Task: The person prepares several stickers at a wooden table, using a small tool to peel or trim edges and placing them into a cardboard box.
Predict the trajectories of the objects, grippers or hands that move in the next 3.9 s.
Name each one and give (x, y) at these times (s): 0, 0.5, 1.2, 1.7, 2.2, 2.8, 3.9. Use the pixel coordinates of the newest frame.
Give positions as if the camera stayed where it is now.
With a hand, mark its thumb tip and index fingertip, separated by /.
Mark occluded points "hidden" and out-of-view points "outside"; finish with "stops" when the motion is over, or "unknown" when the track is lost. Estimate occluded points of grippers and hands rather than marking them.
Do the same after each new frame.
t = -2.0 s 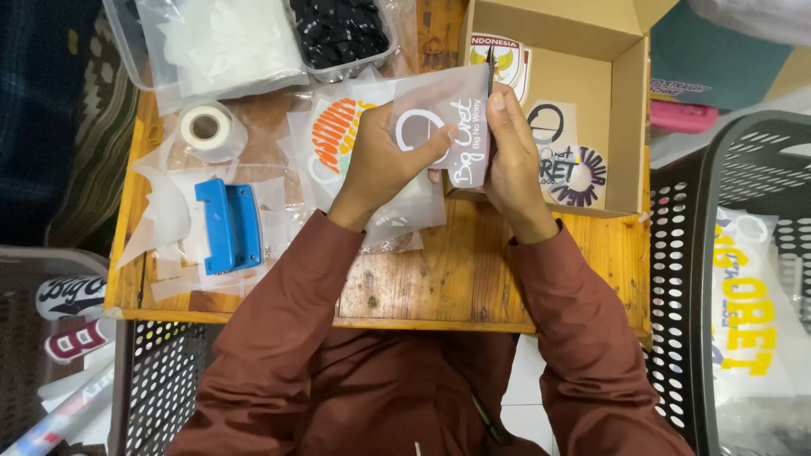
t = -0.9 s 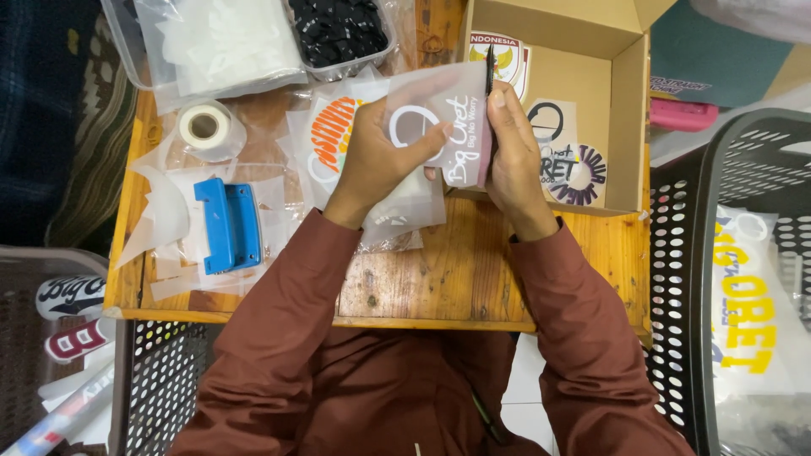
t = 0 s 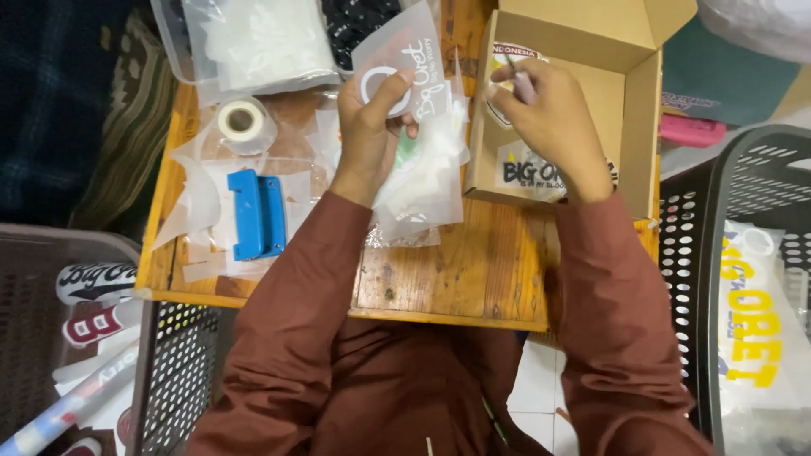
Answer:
translucent Big Oret sticker with white logo: (399, 70) (395, 73) (438, 60) (436, 94) (448, 98) (462, 102) (414, 41)
pink thread snips with black blades: (521, 82) (461, 39) (321, 87) (260, 148) (405, 76) (549, 85) (476, 132)
left hand: (409, 75)/(399, 78) (403, 74)/(398, 74) (431, 87)/(428, 79) (437, 96)/(438, 92) (437, 128)/(438, 118) (445, 93)/(457, 91) (426, 69)/(409, 27)
right hand: (492, 90)/(493, 87) (462, 52)/(476, 64) (291, 112)/(299, 116) (264, 166)/(274, 193) (362, 72)/(372, 78) (499, 98)/(537, 98) (476, 112)/(453, 124)

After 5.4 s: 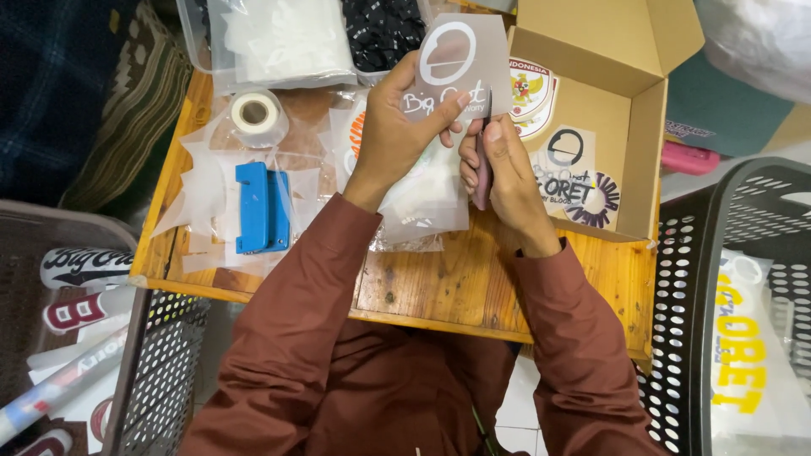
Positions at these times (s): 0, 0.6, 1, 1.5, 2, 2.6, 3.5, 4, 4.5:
translucent Big Oret sticker with white logo: (459, 70) (459, 67) (459, 69) (458, 70) (464, 76) (469, 79) (473, 84) (441, 65) (474, 91)
pink thread snips with black blades: (485, 149) (486, 150) (485, 149) (485, 148) (488, 147) (491, 146) (496, 143) (500, 149) (506, 146)
left hand: (468, 96)/(457, 69) (469, 95)/(457, 64) (468, 97)/(458, 67) (467, 98)/(457, 67) (472, 102)/(463, 70) (477, 108)/(468, 74) (481, 113)/(472, 71) (455, 86)/(445, 69) (483, 118)/(477, 77)
right hand: (493, 126)/(469, 138) (498, 125)/(468, 138) (496, 126)/(473, 142) (494, 124)/(473, 143) (498, 124)/(475, 141) (499, 121)/(480, 143) (504, 117)/(487, 141) (499, 124)/(482, 146) (511, 115)/(499, 139)

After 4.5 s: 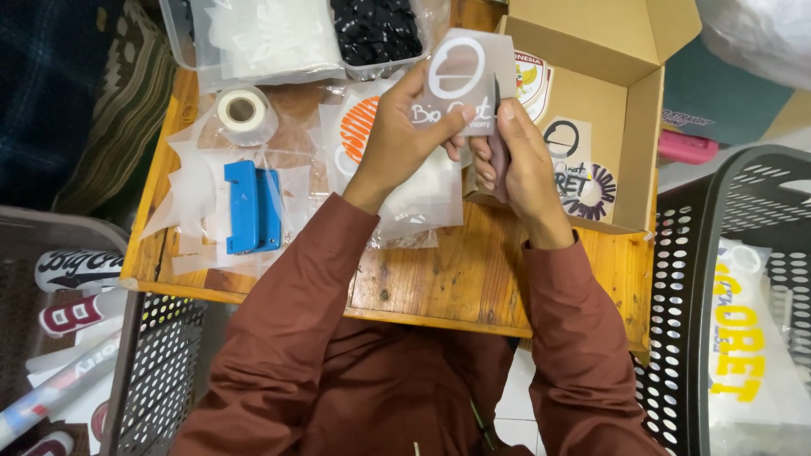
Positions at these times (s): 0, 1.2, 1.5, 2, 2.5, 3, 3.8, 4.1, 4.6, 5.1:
translucent Big Oret sticker with white logo: (464, 84) (467, 94) (467, 95) (468, 97) (466, 96) (466, 94) (468, 94) (472, 97) stops
left hand: (474, 111)/(466, 69) (478, 121)/(474, 77) (466, 100)/(464, 124) (461, 100)/(463, 126) (458, 97)/(458, 138) (463, 97)/(461, 136) (466, 97)/(462, 143) (469, 101)/(467, 144) (467, 96)/(463, 143) (470, 102)/(467, 148)
right hand: (502, 107)/(491, 133) (507, 107)/(484, 147) (503, 109)/(485, 130) (508, 112)/(485, 137) (506, 114)/(483, 134) (510, 109)/(483, 129) (511, 114)/(483, 120) (513, 112)/(485, 125) stops

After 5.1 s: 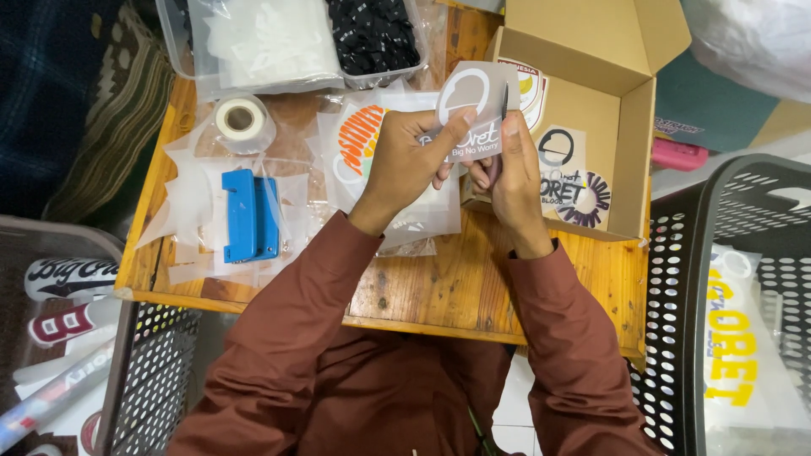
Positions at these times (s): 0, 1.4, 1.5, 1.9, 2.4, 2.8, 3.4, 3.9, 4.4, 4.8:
translucent Big Oret sticker with white logo: (471, 111) (477, 121) (477, 121) (479, 125) (480, 126) (482, 130) (482, 131) (480, 131) (451, 104) (399, 67)
pink thread snips with black blades: (499, 139) (509, 132) (510, 132) (513, 130) (514, 129) (516, 129) (515, 129) (514, 130) (533, 132) (512, 110)
left hand: (469, 113)/(467, 157) (473, 125)/(475, 153) (473, 125)/(475, 153) (471, 128)/(478, 145) (472, 133)/(478, 137) (472, 137)/(479, 138) (474, 136)/(479, 140) (472, 135)/(478, 146) (453, 113)/(456, 111) (400, 66)/(410, 78)
right hand: (517, 124)/(484, 139) (525, 125)/(487, 131) (524, 124)/(484, 128) (525, 126)/(489, 134) (528, 124)/(489, 129) (531, 126)/(491, 127) (531, 121)/(491, 130) (529, 124)/(489, 134) (566, 117)/(520, 121) (476, 116)/(498, 117)

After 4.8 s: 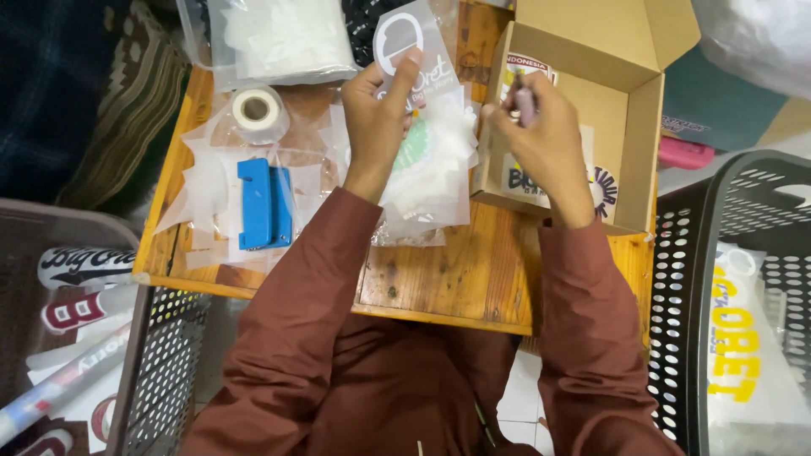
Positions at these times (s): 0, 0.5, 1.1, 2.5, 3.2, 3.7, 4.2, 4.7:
translucent Big Oret sticker with white logo: (413, 57) (386, 49) (442, 67) (461, 97) (471, 93) (446, 67) (421, 52) (430, 47)
pink thread snips with black blades: (523, 101) (464, 110) (378, 123) (594, 62) (570, 92) (523, 113) (491, 129) (480, 125)
left hand: (415, 56)/(423, 69) (387, 48)/(399, 67) (451, 99)/(441, 96) (467, 101)/(457, 125) (468, 99)/(460, 78) (470, 98)/(462, 103) (449, 75)/(436, 74) (450, 77)/(440, 58)
right hand: (487, 107)/(509, 108) (487, 119)/(478, 98) (374, 168)/(363, 144) (546, 54)/(567, 71) (518, 87)/(551, 99) (472, 111)/(505, 118) (500, 102)/(479, 125) (492, 105)/(465, 120)

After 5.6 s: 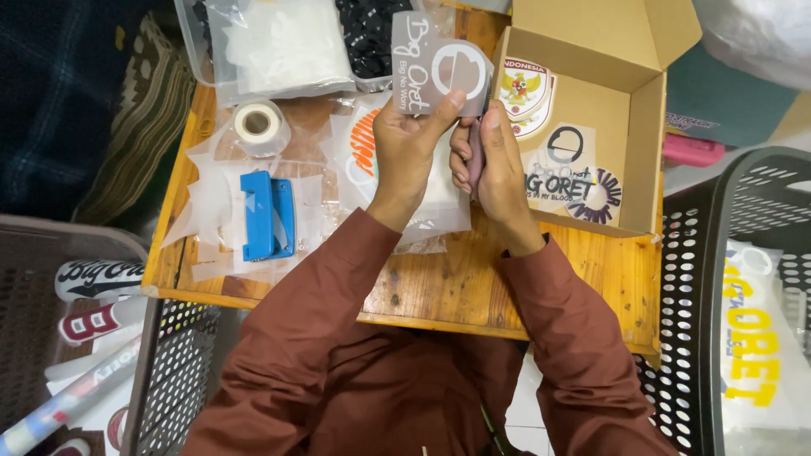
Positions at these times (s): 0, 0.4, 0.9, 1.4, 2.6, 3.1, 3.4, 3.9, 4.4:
translucent Big Oret sticker with white logo: (438, 67) (436, 67) (437, 72) (436, 74) (434, 74) (439, 78) (444, 79) (449, 85) (451, 88)
left hand: (460, 97)/(448, 80) (458, 97)/(447, 79) (458, 98)/(447, 79) (458, 99)/(447, 81) (457, 100)/(446, 83) (462, 104)/(451, 90) (465, 106)/(454, 93) (470, 112)/(457, 96) (472, 112)/(462, 95)
right hand: (492, 112)/(465, 131) (490, 111)/(463, 132) (491, 114)/(466, 132) (491, 114)/(468, 133) (490, 116)/(467, 136) (493, 115)/(471, 137) (497, 116)/(473, 137) (504, 114)/(478, 127) (504, 111)/(478, 121)

